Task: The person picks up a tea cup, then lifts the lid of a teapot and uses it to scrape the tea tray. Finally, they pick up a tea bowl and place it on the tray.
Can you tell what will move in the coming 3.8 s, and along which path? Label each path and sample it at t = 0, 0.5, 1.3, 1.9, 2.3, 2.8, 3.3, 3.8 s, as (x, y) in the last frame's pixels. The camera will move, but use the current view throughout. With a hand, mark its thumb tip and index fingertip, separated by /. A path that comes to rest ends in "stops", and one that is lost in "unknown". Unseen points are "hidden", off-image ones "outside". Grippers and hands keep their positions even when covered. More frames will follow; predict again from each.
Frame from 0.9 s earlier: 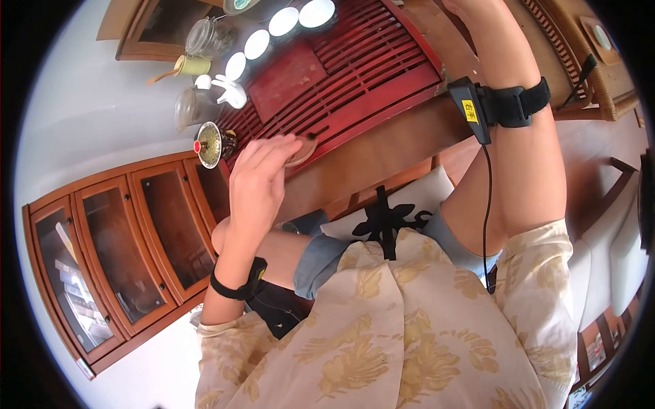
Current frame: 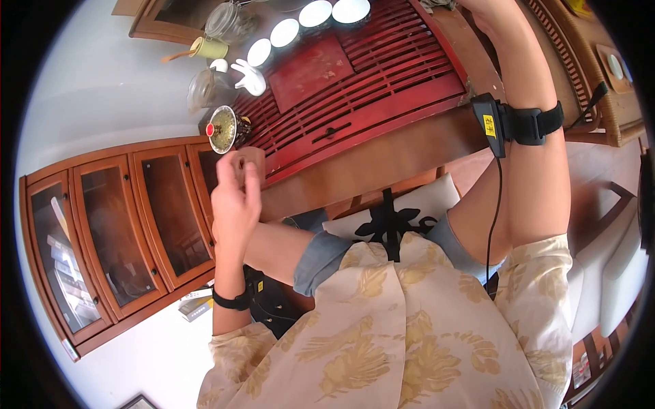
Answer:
stack of brown wooden coasters: (250, 164) (240, 183) (262, 167) (255, 172) (330, 124) (288, 141) (344, 117) (397, 89)
left hand: (250, 166)/(236, 151) (237, 180)/(238, 187) (260, 163)/(261, 174) (252, 167)/(254, 178) (329, 122)/(318, 132) (287, 135)/(281, 148) (347, 115)/(333, 122) (401, 87)/(381, 90)

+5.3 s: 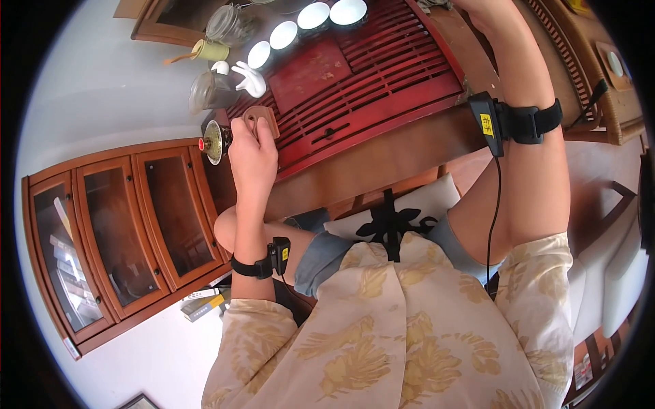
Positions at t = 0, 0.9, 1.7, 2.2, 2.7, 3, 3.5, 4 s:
stack of brown wooden coasters: (260, 123) (176, 173) (207, 140) (218, 163) (248, 161) (255, 154) (283, 113) (285, 91)
left hand: (262, 119)/(252, 128) (169, 176)/(178, 166) (196, 140)/(213, 133) (213, 159)/(221, 168) (245, 157)/(250, 169) (252, 151)/(255, 164) (283, 120)/(268, 121) (226, 100)/(222, 88)
right hand: outside outside outside outside outside outside (304, 66)/(286, 40) (297, 91)/(277, 75)

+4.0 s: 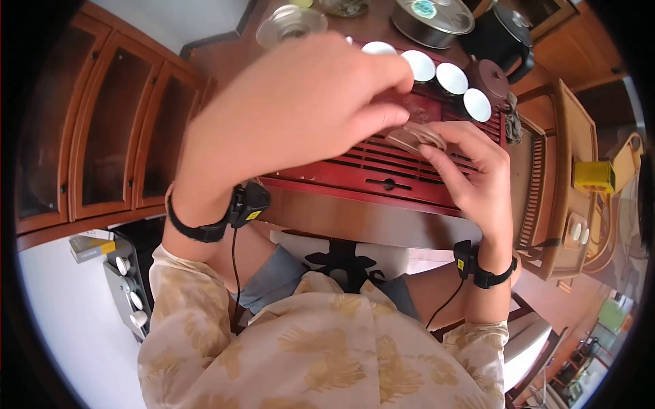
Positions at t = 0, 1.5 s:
stack of brown wooden coasters: (418, 138) (424, 94)
left hand: (397, 108)/(397, 87) (353, 61)/(367, 35)
right hand: (428, 149)/(426, 120) (439, 105)/(432, 86)

